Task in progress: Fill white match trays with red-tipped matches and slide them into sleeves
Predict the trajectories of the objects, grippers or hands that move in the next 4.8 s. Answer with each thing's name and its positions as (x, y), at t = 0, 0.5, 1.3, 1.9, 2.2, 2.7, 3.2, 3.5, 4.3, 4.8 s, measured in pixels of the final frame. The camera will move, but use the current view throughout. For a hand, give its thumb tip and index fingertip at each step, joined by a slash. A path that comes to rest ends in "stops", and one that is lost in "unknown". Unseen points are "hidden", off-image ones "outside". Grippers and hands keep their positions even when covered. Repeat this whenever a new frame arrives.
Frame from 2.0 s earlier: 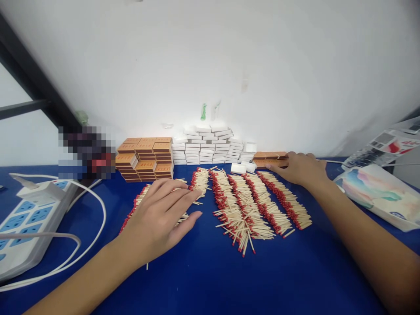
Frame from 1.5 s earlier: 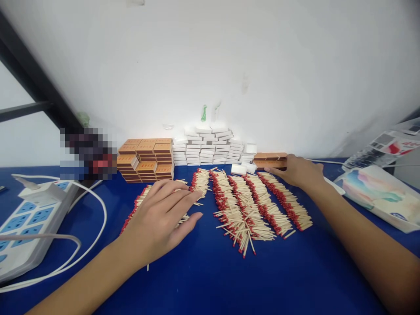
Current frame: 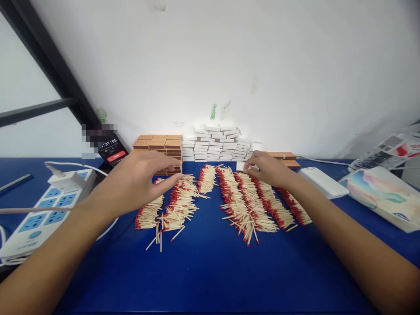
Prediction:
white match tray: (241, 165) (212, 196) (174, 185) (166, 190) (167, 192) (171, 194) (182, 195) (182, 197) (181, 198) (184, 203)
red-tipped match: hidden hidden hidden hidden (167, 237) (187, 233) (198, 230) (191, 229) (196, 230) (200, 205)
left hand: (181, 177)/(181, 168) (183, 202)/(182, 190) (181, 188)/(176, 180) (177, 189)/(173, 180) (179, 192)/(175, 179) (183, 196)/(180, 181) (187, 203)/(187, 183) (186, 204)/(187, 184) (187, 204)/(187, 186) (190, 209)/(189, 195)
right hand: (245, 169)/(245, 172) (231, 195)/(232, 199) (137, 260)/(163, 250) (165, 242)/(169, 234) (178, 240)/(180, 238) (197, 231)/(199, 232) (210, 221)/(206, 222) (202, 228)/(204, 229) (205, 229)/(208, 233) (211, 204)/(213, 209)

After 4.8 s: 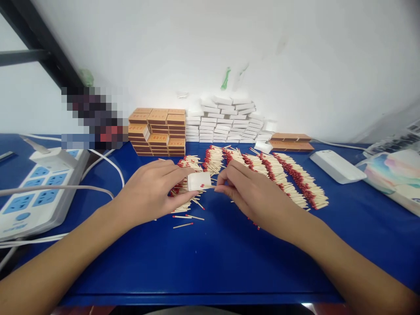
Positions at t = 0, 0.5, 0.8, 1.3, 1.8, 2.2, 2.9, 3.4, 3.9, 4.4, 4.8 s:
white match tray: (199, 181) (204, 187) (194, 168) (194, 171) (196, 172) (195, 172) (196, 178) (201, 184) (196, 175) stops
red-tipped match: (208, 186) (205, 194) hidden hidden hidden hidden hidden hidden hidden hidden hidden
red-tipped match: (182, 217) (182, 217) (182, 217) (182, 217) (181, 218) (180, 217) (201, 193) (201, 189) hidden hidden hidden
red-tipped match: (183, 226) (183, 226) (183, 226) (183, 226) (183, 226) (183, 226) (183, 226) (183, 226) (196, 241) (202, 230) (202, 230)
red-tipped match: hidden hidden hidden hidden hidden hidden (197, 204) (197, 204) (197, 204) (197, 204) (208, 204)
left hand: (196, 190)/(195, 175) (201, 199)/(202, 183) (191, 180)/(188, 164) (191, 181)/(186, 166) (192, 182)/(188, 168) (192, 182)/(188, 165) (194, 185)/(190, 172) (200, 194)/(195, 179) (195, 185)/(190, 170) stops
right hand: (221, 185)/(222, 190) (213, 193)/(215, 194) (201, 216)/(203, 213) (195, 217)/(198, 217) (190, 217)/(194, 215) (187, 215)/(191, 214) (207, 193)/(211, 194) (210, 189)/(211, 190) (201, 233)/(193, 240) (205, 206)/(207, 206) (224, 206)/(217, 208)

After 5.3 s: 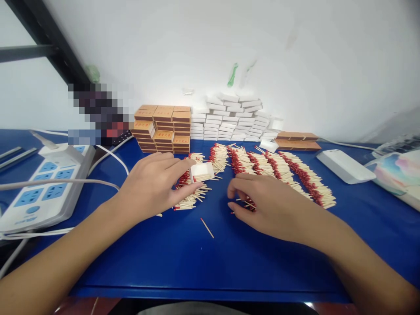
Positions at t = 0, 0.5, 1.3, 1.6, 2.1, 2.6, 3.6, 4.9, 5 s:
white match tray: (202, 171) (202, 174) (201, 175) (209, 186) (206, 177) (201, 169) (200, 170) (207, 187) (207, 187)
red-tipped match: (207, 227) (207, 227) (209, 217) (211, 189) hidden hidden hidden hidden hidden
left hand: (200, 184)/(195, 164) (200, 184)/(195, 165) (200, 184)/(194, 167) (207, 196)/(203, 179) (203, 190)/(199, 170) (199, 179)/(196, 162) (197, 181)/(194, 164) (210, 198)/(206, 182) (210, 199)/(206, 182)
right hand: (235, 203)/(234, 205) (221, 212)/(227, 220) (214, 213)/(218, 214) (220, 188)/(223, 190) (229, 175)/(228, 177) (217, 178)/(218, 181) (223, 178)/(228, 179) (215, 187)/(217, 189) (215, 187)/(216, 188)

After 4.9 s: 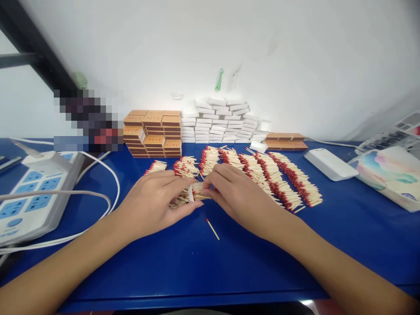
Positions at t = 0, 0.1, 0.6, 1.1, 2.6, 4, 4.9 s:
white match tray: (196, 191) (197, 190) (198, 190) (192, 176) (194, 181) (199, 186) (200, 193)
red-tipped match: (213, 229) (213, 229) (213, 229) (213, 229) (209, 213) (205, 187) hidden
left hand: (199, 202)/(195, 186) (200, 202)/(196, 185) (200, 204)/(197, 184) (191, 189)/(189, 168) (193, 191)/(191, 174) (198, 200)/(196, 179) (202, 207)/(200, 185)
right hand: (204, 190)/(207, 192) (204, 190)/(206, 191) (209, 198)/(210, 200) (220, 200)/(210, 198) (214, 212)/(222, 220) (215, 187)/(214, 190) (214, 196)/(202, 200)

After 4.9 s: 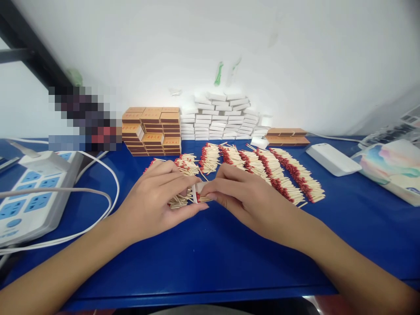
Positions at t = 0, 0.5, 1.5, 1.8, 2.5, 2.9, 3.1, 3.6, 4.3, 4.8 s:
white match tray: (200, 192) (188, 163) (188, 163) (189, 165) (191, 166) (194, 171) (197, 179) (196, 173) (191, 167) (192, 170)
red-tipped match: hidden hidden hidden hidden (208, 178) (213, 170) (200, 180) hidden hidden hidden
left hand: (203, 205)/(200, 183) (190, 173)/(185, 159) (190, 172)/(187, 157) (190, 174)/(188, 160) (190, 175)/(188, 160) (193, 183)/(191, 166) (198, 190)/(196, 170) (195, 184)/(192, 165) (191, 176)/(189, 160) (192, 180)/(188, 163)
right hand: (214, 194)/(203, 198) (212, 180)/(214, 181) (207, 180)/(208, 182) (215, 178)/(214, 181) (214, 177)/(217, 180) (221, 166)/(222, 170) (210, 175)/(210, 180) (222, 163)/(221, 168) (215, 169)/(216, 170) (221, 158)/(223, 163)

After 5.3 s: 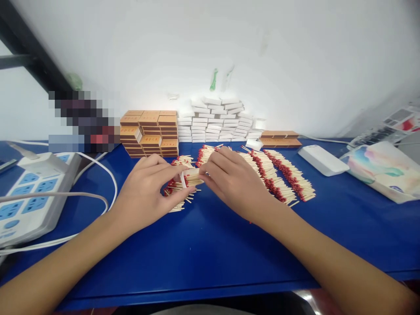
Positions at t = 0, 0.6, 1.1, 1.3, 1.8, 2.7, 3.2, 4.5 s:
white match tray: (191, 178) (191, 174) (189, 172) (190, 172) (190, 174) (190, 175) (193, 175) (184, 168)
left hand: (193, 187)/(191, 170) (192, 185)/(188, 165) (190, 182)/(185, 162) (190, 182)/(185, 164) (190, 184)/(185, 165) (191, 184)/(187, 168) (192, 184)/(188, 168) (187, 175)/(182, 161)
right hand: (205, 172)/(203, 177) (215, 165)/(213, 171) (217, 172)/(218, 177) (217, 172)/(216, 176) (218, 171)/(216, 177) (210, 164)/(209, 170) (211, 164)/(206, 170) (209, 175)/(209, 177)

